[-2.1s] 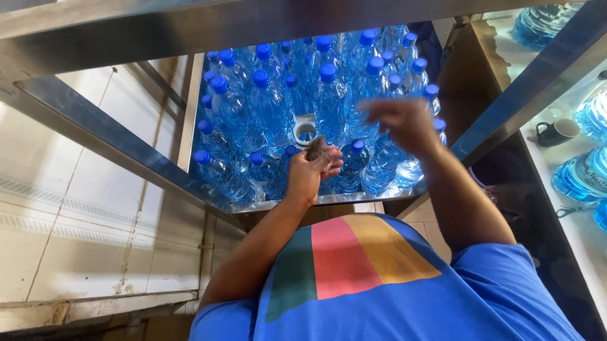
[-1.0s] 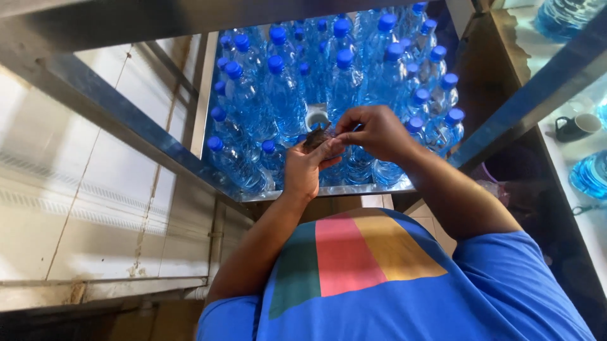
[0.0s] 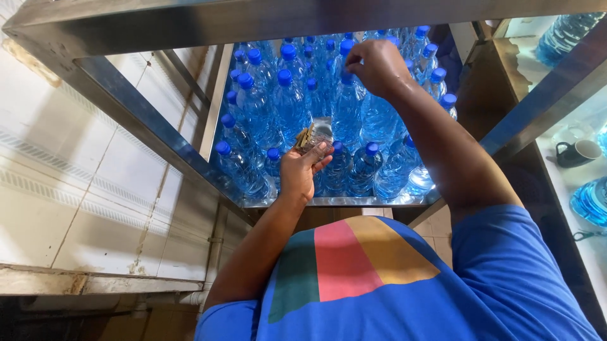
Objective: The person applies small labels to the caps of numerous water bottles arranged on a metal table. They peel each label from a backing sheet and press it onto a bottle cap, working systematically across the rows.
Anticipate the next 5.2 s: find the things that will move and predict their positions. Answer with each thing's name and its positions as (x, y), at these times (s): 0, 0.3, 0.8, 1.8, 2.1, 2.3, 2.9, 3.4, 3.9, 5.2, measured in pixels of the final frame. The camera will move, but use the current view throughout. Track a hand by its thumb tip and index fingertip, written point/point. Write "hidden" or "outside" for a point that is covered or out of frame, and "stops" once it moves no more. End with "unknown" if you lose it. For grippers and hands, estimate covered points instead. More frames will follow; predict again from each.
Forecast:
stack of clear plastic cap labels: (312, 139) (305, 141) (311, 141) (299, 146) (299, 147) (297, 149) (301, 151) (301, 152) (303, 149) (289, 151)
left hand: (324, 145)/(319, 136) (314, 144)/(313, 138) (324, 142)/(320, 138) (312, 144)/(312, 141) (312, 145)/(314, 142) (311, 147)/(312, 143) (315, 150)/(315, 147) (316, 150)/(316, 148) (318, 149)/(317, 146) (304, 147)/(302, 145)
right hand: (347, 67)/(346, 66) (345, 77)/(337, 60) (329, 132)/(325, 125) (394, 36)/(401, 31) (389, 41)/(392, 32) (383, 38)/(382, 34) (390, 42)/(388, 34) (382, 50)/(390, 28) (378, 49)/(389, 15) (335, 95)/(324, 86)

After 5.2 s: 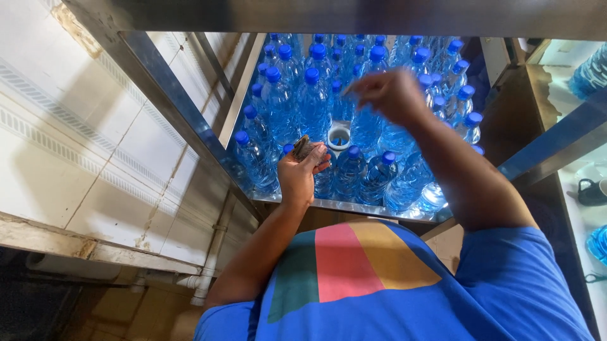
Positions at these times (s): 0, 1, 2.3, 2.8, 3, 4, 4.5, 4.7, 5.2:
stack of clear plastic cap labels: (305, 149) (316, 120) (272, 115) (276, 112) (272, 114) (264, 118) (260, 115) (260, 116) (255, 119)
left hand: (321, 147)/(319, 145) (316, 116)/(322, 115) (283, 115)/(286, 113) (283, 113)/(286, 110) (277, 115)/(280, 111) (275, 118)/(275, 117) (267, 115)/(269, 115) (267, 118)/(269, 116) (263, 119)/(265, 117)
right hand: (359, 99)/(350, 88) (354, 70)/(364, 60) (285, 115)/(282, 118) (312, 67)/(321, 67) (311, 55)/(305, 48) (273, 119)/(274, 112) (308, 64)/(319, 65) (304, 58)/(315, 64) (274, 52)/(294, 50)

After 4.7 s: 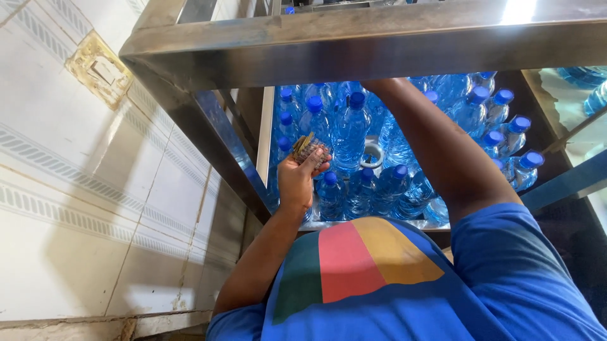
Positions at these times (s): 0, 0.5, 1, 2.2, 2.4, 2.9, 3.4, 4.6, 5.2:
stack of clear plastic cap labels: (309, 149) (302, 152) (301, 151) (298, 152) (299, 150) (299, 149) (298, 153) (296, 171) (289, 174)
left hand: (319, 150)/(316, 148) (313, 151)/(312, 149) (321, 150)/(316, 144) (309, 154)/(308, 146) (305, 150)/(309, 144) (311, 146)/(310, 140) (311, 152)/(311, 149) (310, 172)/(312, 168) (303, 172)/(305, 172)
right hand: (347, 82)/(355, 86) (329, 82)/(342, 76) (319, 142)/(317, 143) (311, 84)/(317, 96) (311, 84)/(321, 98) (314, 139)/(312, 137) (322, 139)/(323, 135) (309, 95)/(314, 93) (307, 175)/(306, 162)

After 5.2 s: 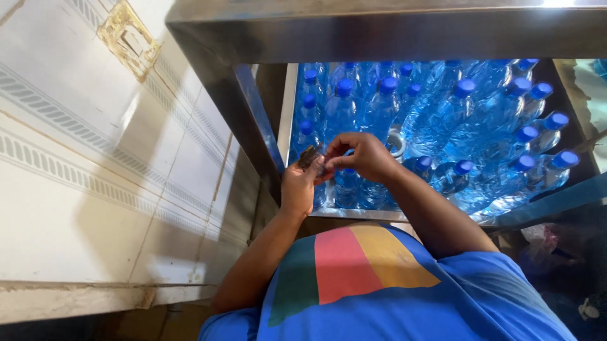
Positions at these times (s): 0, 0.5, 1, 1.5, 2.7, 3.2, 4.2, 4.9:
stack of clear plastic cap labels: (310, 159) (318, 177) (205, 187) hidden (291, 135) hidden hidden (292, 132)
single clear cap label: hidden (337, 174) (303, 154) hidden hidden hidden hidden hidden
left hand: (325, 158)/(326, 158) (332, 175)/(329, 173) (217, 176)/(217, 175) (256, 138)/(277, 122) (276, 141)/(289, 131) (283, 140)/(291, 132) (289, 135)/(288, 133) (287, 133)/(283, 134)
right hand: (329, 161)/(328, 148) (344, 171)/(339, 169) (309, 159)/(303, 151) (312, 171)/(296, 154) (300, 129)/(299, 123) (319, 126)/(310, 120) (319, 136)/(295, 122) (305, 125)/(300, 119)

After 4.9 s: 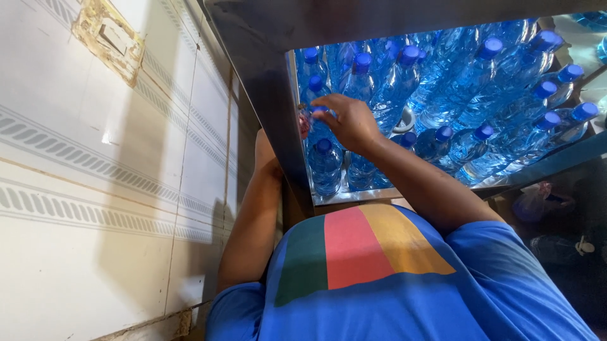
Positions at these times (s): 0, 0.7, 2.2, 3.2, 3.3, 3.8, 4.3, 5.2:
stack of clear plastic cap labels: (303, 120) hidden (261, 122) (366, 159) (367, 161) (360, 165) (359, 167) (388, 155)
single clear cap label: hidden hidden hidden hidden hidden (382, 163) (370, 138) hidden
left hand: (298, 122)/(293, 124) (294, 123)/(291, 128) (276, 117)/(276, 122) (382, 154)/(378, 156) (382, 158)/(379, 157) (376, 164)/(369, 164) (371, 169)/(365, 162) (402, 158)/(399, 160)
right hand: (319, 112)/(313, 106) (305, 114)/(302, 111) (291, 106)/(298, 71) (385, 164)/(386, 149) (384, 163)/(386, 156) (392, 159)/(387, 157) (368, 142)/(364, 135) (412, 151)/(415, 144)

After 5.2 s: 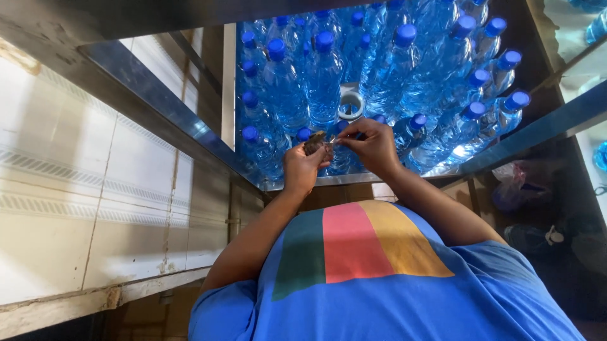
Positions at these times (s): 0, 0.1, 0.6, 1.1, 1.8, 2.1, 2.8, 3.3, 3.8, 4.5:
stack of clear plastic cap labels: (316, 144) (318, 144) (313, 141) (326, 144) (348, 144) (343, 142) (356, 132) (375, 137) (377, 148) (378, 150)
single clear cap label: hidden hidden hidden hidden (361, 152) (392, 121) hidden hidden hidden hidden
single clear cap label: hidden hidden hidden hidden hidden hidden hidden (391, 138) (419, 127) hidden
left hand: (328, 147)/(327, 149) (332, 147)/(330, 151) (325, 143)/(325, 140) (336, 144)/(336, 143) (360, 149)/(358, 150) (358, 147)/(357, 143) (364, 137)/(369, 136) (386, 143)/(385, 145) (375, 146)/(382, 139) (372, 151)/(379, 147)
right hand: (335, 140)/(338, 133) (337, 149)/(335, 142) (345, 129)/(341, 121) (348, 140)/(342, 125) (370, 151)/(366, 148) (394, 128)/(394, 115) (378, 137)/(373, 115) (395, 139)/(398, 135) (422, 135)/(420, 128) (422, 140)/(417, 112)

